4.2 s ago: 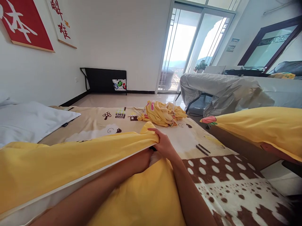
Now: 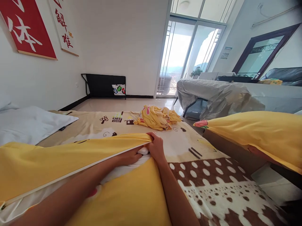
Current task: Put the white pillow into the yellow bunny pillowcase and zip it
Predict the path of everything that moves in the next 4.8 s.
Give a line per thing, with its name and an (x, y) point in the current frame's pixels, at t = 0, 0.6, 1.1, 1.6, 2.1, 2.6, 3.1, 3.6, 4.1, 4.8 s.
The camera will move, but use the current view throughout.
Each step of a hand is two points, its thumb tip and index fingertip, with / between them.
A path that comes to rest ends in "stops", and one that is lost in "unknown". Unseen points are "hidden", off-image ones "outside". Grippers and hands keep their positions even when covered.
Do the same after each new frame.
right hand: (150, 143)/(144, 136) (148, 143)/(143, 136) (150, 144)/(143, 134) (149, 144)/(143, 137) (147, 147)/(139, 140) (150, 147)/(145, 142) (148, 146)/(142, 141) (147, 145)/(145, 139) (148, 144)/(144, 137) (147, 146)/(142, 141)

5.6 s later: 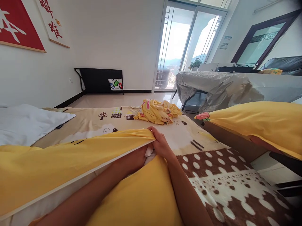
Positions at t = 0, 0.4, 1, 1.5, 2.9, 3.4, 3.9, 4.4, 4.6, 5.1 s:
yellow bunny pillowcase: (87, 161) (88, 161) (91, 160) (91, 160) (95, 160) (98, 159) stops
white pillow: (64, 192) (64, 193) (68, 190) (69, 190) (72, 190) (76, 186) stops
left hand: (154, 153)/(154, 139) (153, 152)/(155, 140) (149, 150)/(154, 137) (150, 157)/(153, 147) (141, 156)/(146, 151) (147, 153)/(154, 142) (147, 154)/(152, 143) (141, 154)/(150, 144) (142, 155)/(150, 145) (144, 156)/(151, 146)

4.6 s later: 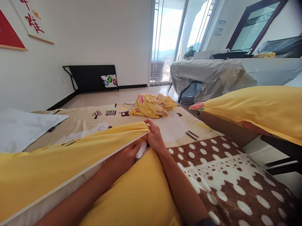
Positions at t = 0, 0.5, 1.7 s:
right hand: (147, 132)/(142, 127) (144, 132)/(141, 127) (146, 136)/(139, 136)

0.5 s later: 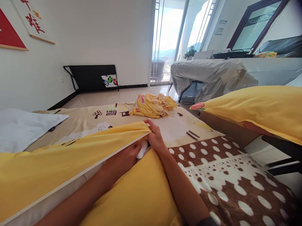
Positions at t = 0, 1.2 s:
right hand: (144, 132)/(142, 126) (146, 136)/(139, 136)

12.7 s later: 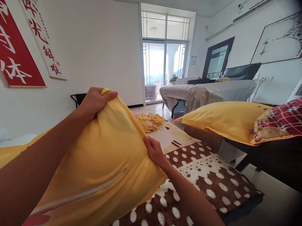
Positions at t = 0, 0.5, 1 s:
yellow bunny pillowcase: (97, 166) (90, 166) (80, 162)
right hand: (142, 139)/(146, 146) (157, 164)/(158, 172) (146, 141)/(145, 147)

